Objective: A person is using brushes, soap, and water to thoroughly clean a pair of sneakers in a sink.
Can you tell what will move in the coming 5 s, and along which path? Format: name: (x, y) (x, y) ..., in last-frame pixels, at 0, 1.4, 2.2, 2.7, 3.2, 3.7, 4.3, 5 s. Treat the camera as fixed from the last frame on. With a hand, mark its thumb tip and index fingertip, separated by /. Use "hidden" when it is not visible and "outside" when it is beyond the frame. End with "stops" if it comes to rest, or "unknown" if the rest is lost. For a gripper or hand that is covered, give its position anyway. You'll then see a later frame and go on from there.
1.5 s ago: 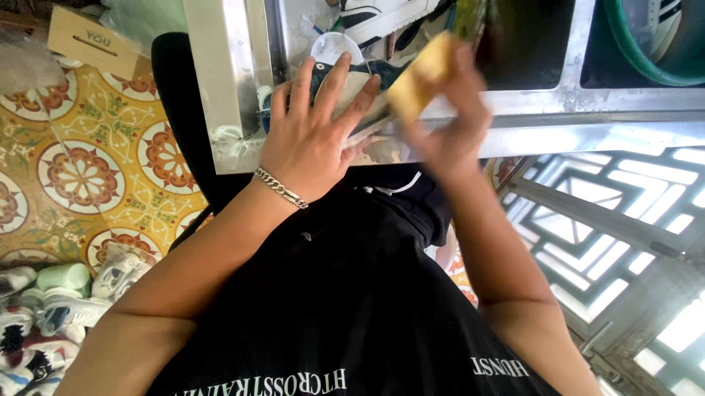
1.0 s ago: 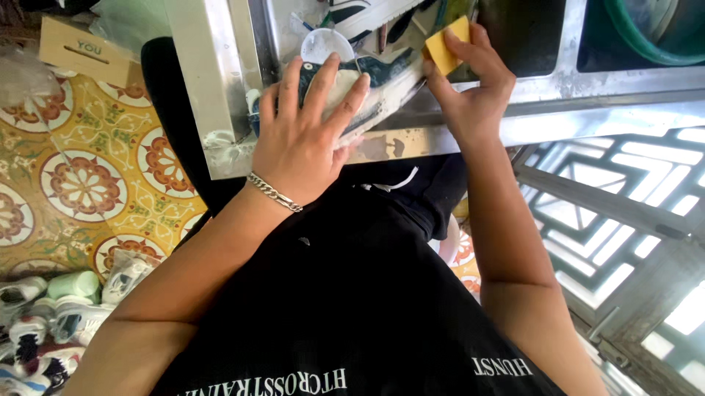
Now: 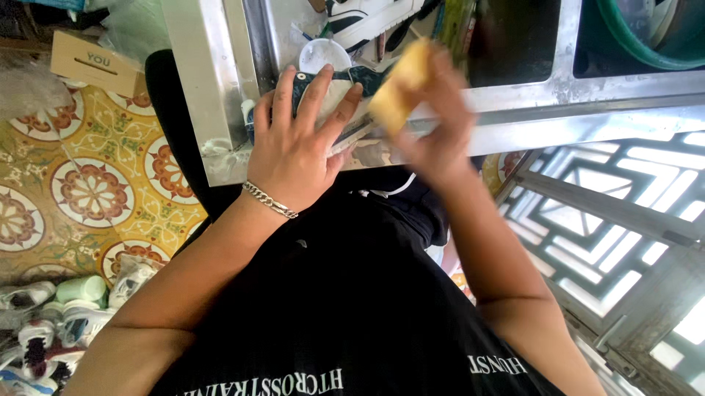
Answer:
blue and white sneaker: (331, 105) (306, 111) (352, 84) (342, 88) (326, 85) (399, 102) (381, 84) (360, 102)
yellow block scrub brush: (401, 86) (447, 57) (456, 113) (413, 132) (433, 102) (454, 109) (387, 152) (406, 99)
left hand: (354, 146)/(359, 87) (403, 124)/(369, 50) (425, 148)/(421, 82) (394, 130)/(417, 84) (384, 128)/(395, 86) (410, 148)/(406, 112) (378, 156)/(377, 109) (344, 173)/(338, 128)
right hand: (392, 110)/(405, 79) (451, 60)/(453, 46) (415, 148)/(448, 111) (403, 146)/(437, 115) (402, 130)/(435, 101) (438, 126)/(469, 95) (372, 182)/(393, 149) (384, 131)/(398, 108)

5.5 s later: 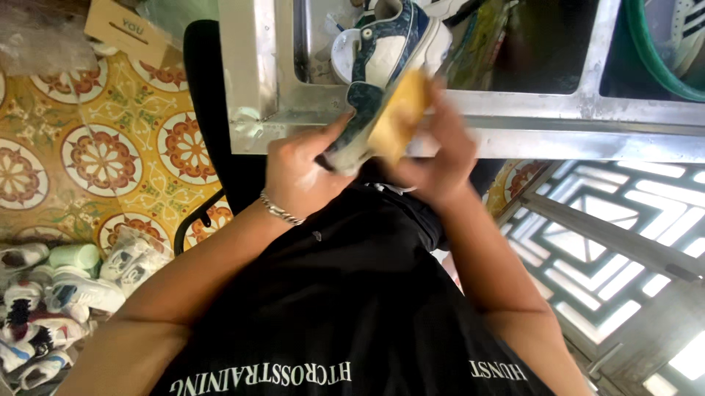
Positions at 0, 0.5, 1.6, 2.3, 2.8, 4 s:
blue and white sneaker: (383, 79) (350, 98) (341, 92) (334, 94) (352, 74) (335, 83)
yellow block scrub brush: (398, 116) (376, 111) (436, 52) (379, 108) (436, 59) (423, 105)
left hand: (358, 154)/(354, 119) (320, 174)/(318, 128) (306, 167)/(301, 124) (301, 163)/(296, 121) (330, 141)/(317, 14) (420, 115)/(451, 54)
right hand: (380, 155)/(393, 122) (368, 123)/(386, 90) (406, 81)/(424, 56) (380, 121)/(395, 87) (451, 66)/(447, 73) (419, 130)/(442, 109)

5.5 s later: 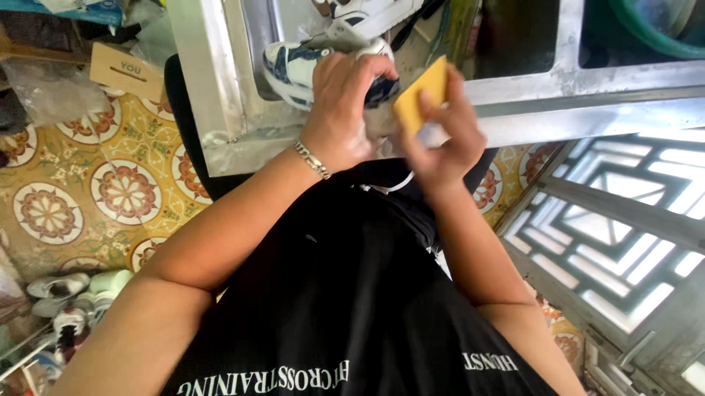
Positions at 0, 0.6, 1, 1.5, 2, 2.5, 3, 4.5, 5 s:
blue and white sneaker: (319, 75) (331, 84) (294, 92) (273, 122) (278, 136) (257, 134) (264, 141) (299, 88) (301, 82)
yellow block scrub brush: (422, 96) (396, 89) (372, 77) (431, 58) (477, 43) stops
black handled brush: hidden hidden hidden (407, 36) (413, 50) outside (335, 74) (346, 64) (318, 122)
left hand: (396, 120)/(392, 80) (370, 126)/(321, 55) (326, 160)/(275, 91) (222, 201)/(232, 179) (251, 159)/(228, 162) (239, 162)/(235, 159) (253, 135)/(268, 147) (251, 77)/(300, 70) (247, 83)/(314, 81)
right hand: (391, 125)/(413, 107) (387, 114)/(402, 95) (356, 99)/(370, 77) (445, 27)/(444, 23) (410, 38)/(418, 35) (455, 0)/outside (355, 75)/(343, 75) (364, 105)/(370, 98) (354, 139)/(356, 132)

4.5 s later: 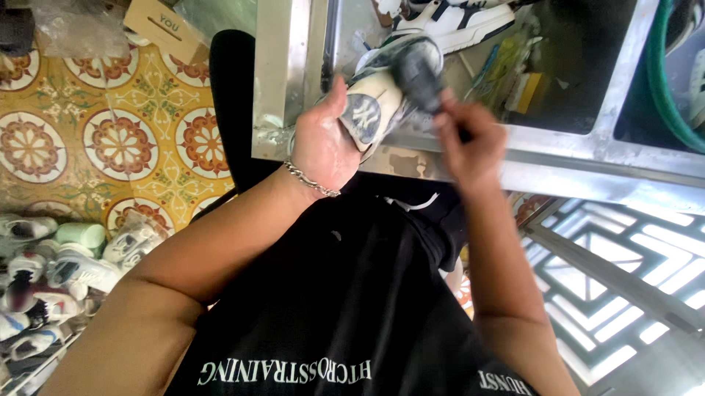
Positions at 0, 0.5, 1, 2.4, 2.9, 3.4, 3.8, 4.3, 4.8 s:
blue and white sneaker: (377, 93) (383, 89) (385, 90) (379, 102) (381, 102) (393, 95) (392, 94) (396, 93) (399, 97)
black handled brush: (424, 82) (384, 130) (378, 125) (412, 72) (448, 66) (470, 70) (412, 105) (468, 72) (466, 82)
left hand: (336, 72)/(381, 77) (332, 77)/(394, 91) (336, 77)/(385, 81) (343, 78)/(395, 82) (343, 81)/(392, 79) (350, 78)/(391, 75) (349, 77)/(392, 74) stops
right hand: (427, 124)/(433, 118) (413, 154)/(412, 147) (414, 146)/(415, 140) (368, 116)/(422, 66) (450, 91)/(464, 64) (468, 114)/(470, 105) (443, 129)/(437, 130) (464, 110)/(464, 110) (471, 118)/(473, 119)

